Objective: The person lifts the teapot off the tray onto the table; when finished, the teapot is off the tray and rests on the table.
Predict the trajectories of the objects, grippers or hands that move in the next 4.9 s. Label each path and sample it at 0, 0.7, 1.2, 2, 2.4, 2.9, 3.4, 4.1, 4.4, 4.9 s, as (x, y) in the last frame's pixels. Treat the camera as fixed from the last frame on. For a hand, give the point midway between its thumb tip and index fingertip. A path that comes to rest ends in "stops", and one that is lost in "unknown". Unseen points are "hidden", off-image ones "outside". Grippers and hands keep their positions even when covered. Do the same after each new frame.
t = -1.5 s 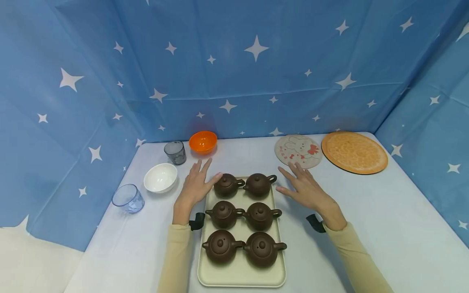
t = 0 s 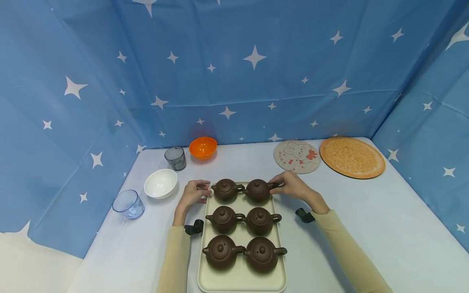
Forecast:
brown clay teapot: (257, 190) (258, 191) (259, 191) (298, 177) (318, 180) (328, 182) stops
right hand: (272, 189) (273, 189) (275, 188) (317, 176) (337, 178) (348, 182) (348, 181) (344, 174) (328, 168) (282, 174)

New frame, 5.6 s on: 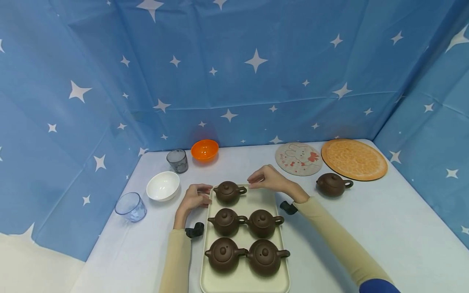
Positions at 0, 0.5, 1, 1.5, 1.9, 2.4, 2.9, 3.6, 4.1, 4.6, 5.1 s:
brown clay teapot: (227, 192) (227, 192) (227, 192) (227, 192) (227, 192) (228, 192) (228, 190) (241, 180) (258, 177) (276, 178) (284, 180)
right hand: (252, 185) (245, 190) (241, 192) (241, 192) (241, 192) (241, 191) (242, 189) (257, 178) (275, 175) (293, 177) (300, 178)

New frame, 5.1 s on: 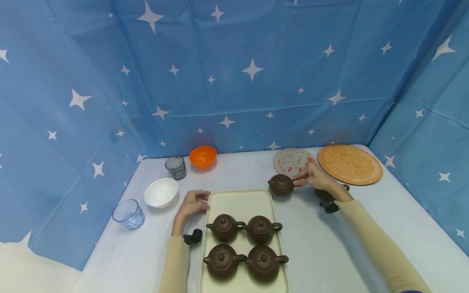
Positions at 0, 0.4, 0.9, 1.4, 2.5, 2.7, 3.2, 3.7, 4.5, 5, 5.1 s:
right hand: (297, 182) (298, 183) (298, 186) (298, 186) (302, 181) (297, 187) (282, 207) (277, 217) (274, 227) stops

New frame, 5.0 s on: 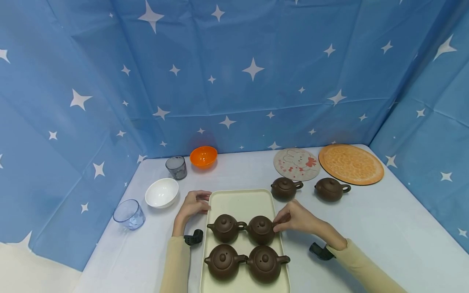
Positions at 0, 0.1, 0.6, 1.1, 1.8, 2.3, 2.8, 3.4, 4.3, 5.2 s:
brown clay teapot: (260, 230) (260, 230) (261, 229) (262, 227) (283, 217) (305, 213) (328, 213) (339, 215) stops
right hand: (276, 229) (276, 229) (276, 228) (277, 226) (300, 215) (323, 212) (346, 210) (358, 212) stops

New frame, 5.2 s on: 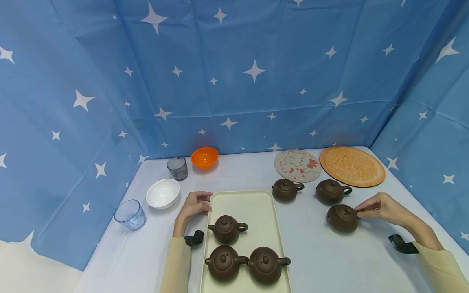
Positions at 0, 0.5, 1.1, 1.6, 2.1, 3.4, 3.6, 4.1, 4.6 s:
brown clay teapot: (226, 229) (226, 229) (226, 229) (226, 229) (226, 229) (228, 228) (232, 228) (257, 220) (284, 217)
right hand: (361, 215) (350, 194) (294, 207) (263, 214) (246, 222) (243, 227) (247, 226) (273, 217) (301, 216)

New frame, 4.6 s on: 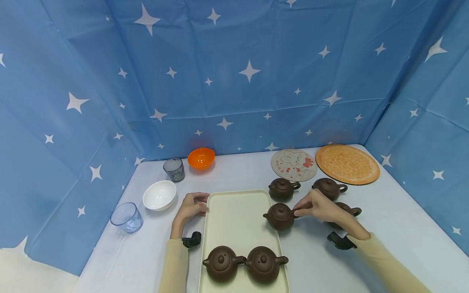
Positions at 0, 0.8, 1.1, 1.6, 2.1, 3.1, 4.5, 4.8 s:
brown clay teapot: (262, 265) (262, 265) (262, 265) (262, 265) (262, 265) (262, 265) (311, 255) (338, 255)
right hand: (297, 214) (306, 216) (306, 215) (302, 212) (288, 240) (280, 263) (331, 250) (360, 250)

